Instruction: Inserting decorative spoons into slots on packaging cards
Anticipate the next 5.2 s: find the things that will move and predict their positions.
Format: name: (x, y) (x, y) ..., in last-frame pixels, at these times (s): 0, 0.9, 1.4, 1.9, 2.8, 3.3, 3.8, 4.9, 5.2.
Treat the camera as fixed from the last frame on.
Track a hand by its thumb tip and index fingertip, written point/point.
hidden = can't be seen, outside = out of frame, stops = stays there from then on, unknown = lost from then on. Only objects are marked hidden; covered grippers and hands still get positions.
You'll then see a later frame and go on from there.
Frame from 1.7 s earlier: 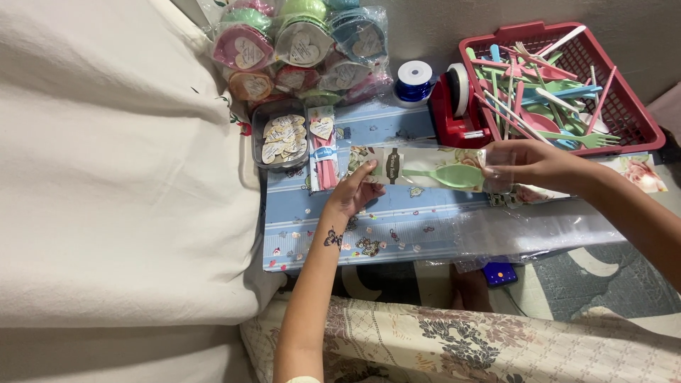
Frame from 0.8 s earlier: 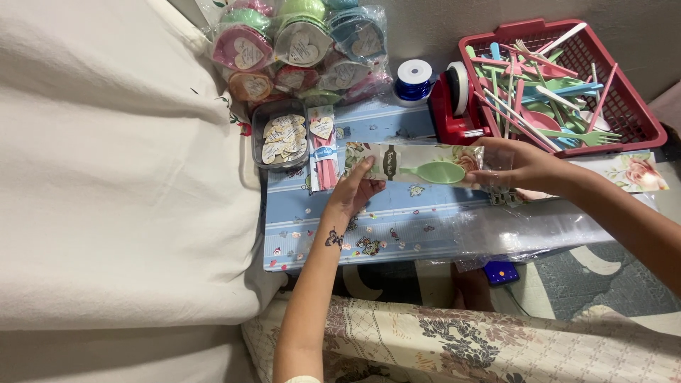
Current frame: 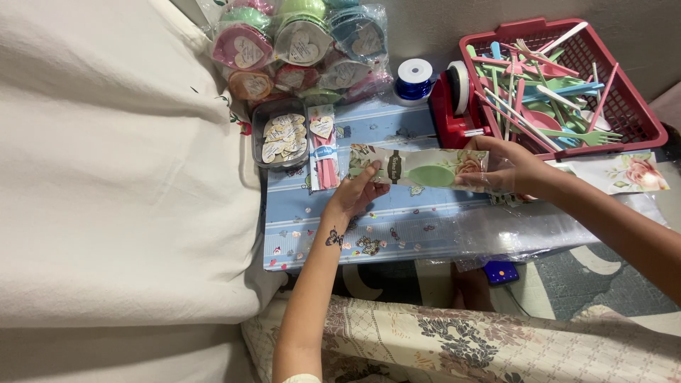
floral packaging card in clear sleeve: (420, 167) (415, 160) (413, 165) (405, 153) (413, 164) (406, 159) (399, 151) (409, 156) (409, 153)
green plastic spoon: (414, 174) (405, 163) (403, 167) (397, 155) (404, 165) (399, 162) (390, 155) (402, 160) (402, 155)
green plastic fork: (582, 136) (582, 136) (582, 136) (582, 136) (582, 136) (597, 105) (553, 141) (469, 146) (475, 153)
left hand: (378, 165)/(383, 161) (373, 157)/(388, 157) (377, 158)/(400, 162) (371, 152)/(388, 164) (379, 159)/(393, 165) (374, 157)/(389, 164) (362, 152)/(358, 184) (378, 157)/(390, 158) (376, 156)/(385, 161)
right hand: (464, 185)/(466, 162) (494, 143)/(476, 139) (469, 166)/(455, 160) (548, 102)/(545, 100) (590, 141)/(585, 136) (628, 110)/(618, 100) (595, 141)/(574, 137) (498, 142)/(499, 127) (498, 125)/(502, 110)

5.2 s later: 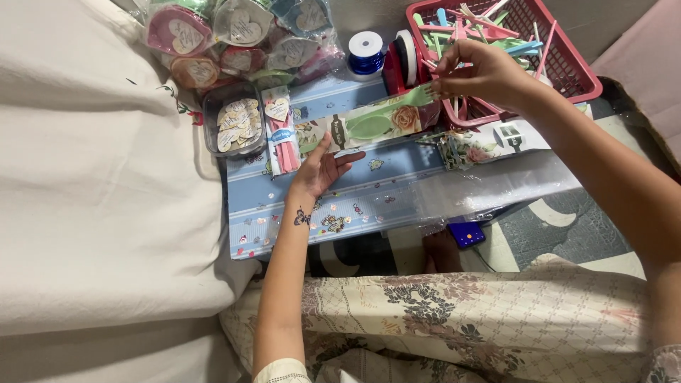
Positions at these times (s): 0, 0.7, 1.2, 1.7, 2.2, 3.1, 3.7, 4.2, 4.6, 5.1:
floral packaging card in clear sleeve: (362, 127) (356, 127) (361, 133) (361, 136) (364, 141) (364, 144) (365, 137) (346, 152) (348, 153) (344, 147)
green plastic spoon: (355, 130) (351, 131) (358, 138) (358, 142) (361, 146) (360, 146) (357, 142) (339, 153) (338, 153) (335, 147)
green plastic fork: (385, 110) (360, 113) (344, 116) (344, 118) (340, 125) (332, 129) (346, 131) (329, 140) (325, 139) (324, 136)
left hand: (329, 133)/(340, 137) (324, 134)/(339, 131) (328, 142)/(344, 138) (329, 143)/(347, 142) (333, 145)/(349, 146) (326, 134)/(348, 139) (325, 131)/(346, 136) (331, 134)/(357, 139) (332, 135)/(355, 142) (329, 137)/(347, 127)
right hand: (441, 89)/(442, 74) (438, 106)/(433, 87) (429, 120)/(425, 107) (425, 124)/(418, 107) (416, 132)/(410, 118) (402, 139)/(397, 128) (442, 118)/(432, 128) (411, 162)/(391, 168) (423, 162)/(418, 175) (443, 146)/(440, 161)

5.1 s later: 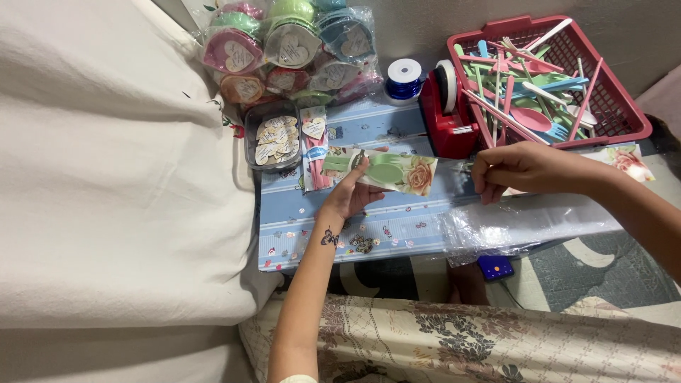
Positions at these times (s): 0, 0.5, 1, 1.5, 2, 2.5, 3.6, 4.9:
floral packaging card in clear sleeve: (381, 170) (380, 169) (374, 165) (375, 166) (373, 168) (373, 169) (264, 220) (280, 226)
green plastic spoon: (371, 170) (372, 170) (366, 166) (369, 168) (366, 168) (366, 169) (264, 226) (282, 230)
green plastic fork: (373, 162) (373, 160) (367, 158) (369, 158) (368, 159) (368, 159) (260, 214) (278, 218)
left hand: (367, 159)/(384, 151) (367, 158)/(383, 155) (359, 152)/(380, 153) (360, 156)/(380, 160) (362, 156)/(376, 148) (364, 157)/(379, 149) (258, 214)/(272, 194) (281, 216)/(289, 230)
right hand: (487, 178)/(482, 193) (510, 158)/(496, 157) (444, 190)/(436, 181) (454, 189)/(452, 187) (484, 163)/(481, 164) (563, 100)/(559, 98) (285, 138)/(286, 130) (263, 161)/(250, 149)

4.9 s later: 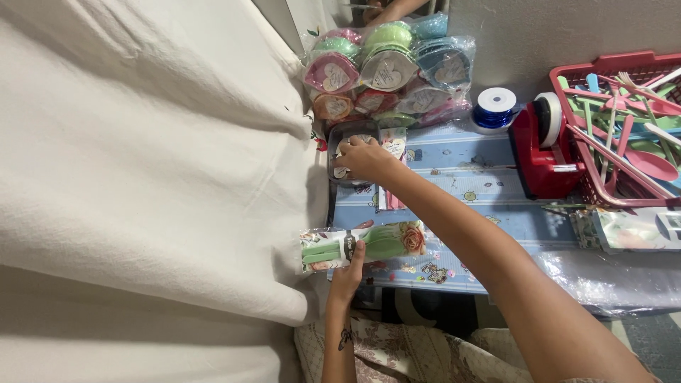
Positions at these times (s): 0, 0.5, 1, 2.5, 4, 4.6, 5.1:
floral packaging card in clear sleeve: (364, 245) (365, 245) (367, 246) (458, 193) (460, 194) (467, 196) (466, 193)
green plastic spoon: (365, 249) (367, 250) (369, 250) (453, 197) (457, 197) (464, 200) (458, 197)
green plastic fork: (363, 237) (364, 238) (367, 238) (453, 187) (456, 187) (463, 189) (457, 187)
heart-shaped paper tag: hidden hidden hidden (595, 196) (548, 200) (540, 200) (524, 195)
left hand: (368, 236)/(371, 250) (369, 238)/(364, 233) (378, 238)/(376, 251) (466, 204)/(470, 201) (467, 204)/(472, 208) (480, 209)/(490, 208) (472, 206)/(485, 207)
right hand: (349, 178)/(338, 165) (353, 167)/(353, 163) (348, 163)/(349, 157) (615, 194)/(597, 175) (581, 195)/(575, 153) (566, 207)/(573, 149) (557, 201)/(556, 152)

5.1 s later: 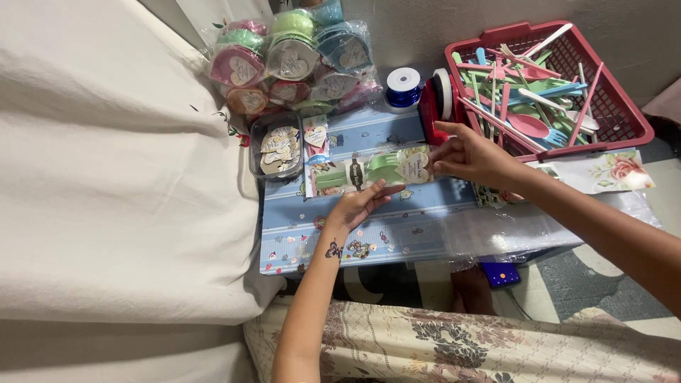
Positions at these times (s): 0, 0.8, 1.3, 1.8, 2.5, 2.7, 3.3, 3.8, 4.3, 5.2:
floral packaging card in clear sleeve: (370, 171) (372, 175) (371, 175) (380, 176) (377, 247) (380, 233) (400, 234) (399, 160) (381, 195) (375, 198)
green plastic spoon: (368, 176) (368, 178) (367, 178) (373, 182) (376, 251) (378, 240) (401, 244) (386, 208) (374, 181) (369, 184)
green plastic fork: (366, 166) (367, 169) (366, 168) (370, 172) (368, 247) (371, 237) (394, 244) (387, 207) (382, 180) (375, 183)
heart-shaped paper tag: (415, 166) (399, 175) (394, 173) (406, 171) (386, 229) (385, 220) (401, 230) hidden hidden hidden
left hand: (380, 182)/(393, 182) (385, 183)/(398, 186) (386, 181)/(400, 185) (346, 211)/(352, 183) (398, 240)/(411, 218) (397, 228)/(401, 205) (376, 193)/(384, 193) (376, 176)/(378, 178) (378, 232)/(380, 241) (368, 235)/(367, 238)
right hand: (439, 168)/(436, 123) (433, 170)/(417, 139) (429, 166)/(414, 138) (453, 147)/(422, 121) (450, 176)/(422, 132) (450, 200)/(428, 139) (434, 196)/(426, 196) (434, 171)/(435, 162) (410, 231)/(416, 226) (401, 233)/(400, 233)

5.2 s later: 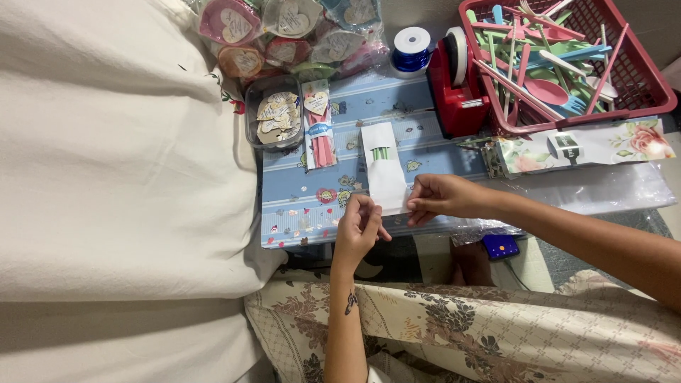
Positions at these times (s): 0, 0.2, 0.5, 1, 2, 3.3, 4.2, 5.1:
green plastic spoon: (378, 154) (376, 156) (376, 156) (374, 157) (376, 158) (375, 158) (366, 156) (363, 155)
green plastic fork: (385, 153) (384, 154) (383, 155) (382, 156) (383, 157) (382, 157) (373, 154) (370, 153)
piece of clear tape: hidden hidden hidden hidden hidden (470, 107) (380, 195) (377, 197)
right hand: (410, 206)/(409, 206) (408, 208)/(408, 203) (409, 207)/(409, 206) (438, 183)/(423, 165) (480, 93)/(475, 80) (480, 118)/(475, 119) (381, 198)/(386, 189) (383, 194)/(386, 189)

